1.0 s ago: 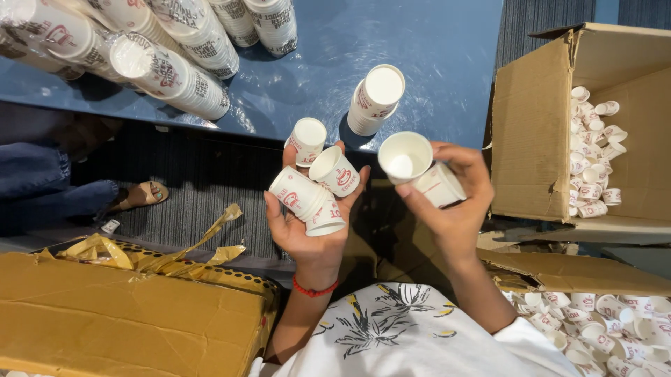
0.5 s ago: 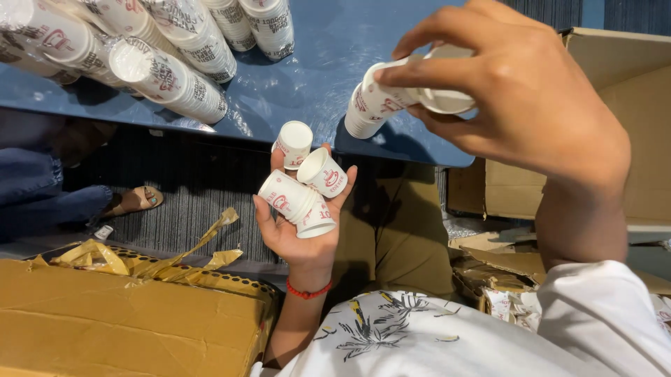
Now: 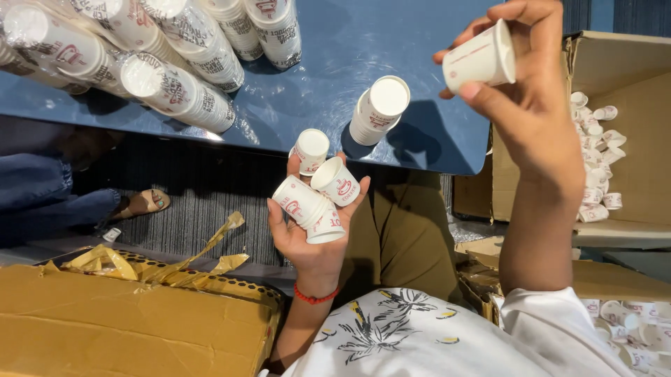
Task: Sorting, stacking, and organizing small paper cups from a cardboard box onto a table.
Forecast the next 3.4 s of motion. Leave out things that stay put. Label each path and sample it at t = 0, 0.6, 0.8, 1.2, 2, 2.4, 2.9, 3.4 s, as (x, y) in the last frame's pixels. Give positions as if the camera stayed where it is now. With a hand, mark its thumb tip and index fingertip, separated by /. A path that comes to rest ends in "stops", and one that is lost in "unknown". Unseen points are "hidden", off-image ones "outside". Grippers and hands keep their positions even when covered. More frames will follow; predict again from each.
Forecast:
white paper cup with red print: (479, 61) (435, 72) (386, 104) (383, 98) hidden hidden hidden hidden
white paper cup with red print: (337, 181) (337, 180) (338, 181) (347, 182) (392, 90) (392, 90) hidden hidden
white paper cup with red print: (310, 151) (312, 149) (314, 150) (325, 153) (303, 146) (342, 178) (411, 92) (385, 90)
short stack of nested paper cups: (307, 208) (309, 207) (310, 207) (317, 208) (280, 188) (308, 200) (295, 87) (291, 87)
left hand: (265, 201)/(294, 154) (267, 198)/(295, 152) (268, 198)/(299, 152) (277, 197)/(308, 154) (247, 178)/(283, 136) (287, 186)/(327, 167) (321, 91)/(292, 67) (322, 132)/(301, 128)
right hand: (466, 82)/(503, 17) (434, 87)/(462, 29) (378, 122)/(376, 89) (360, 203)/(368, 176) (385, 138)/(396, 100) (340, 215)/(333, 173) (406, 111)/(445, 63) outside

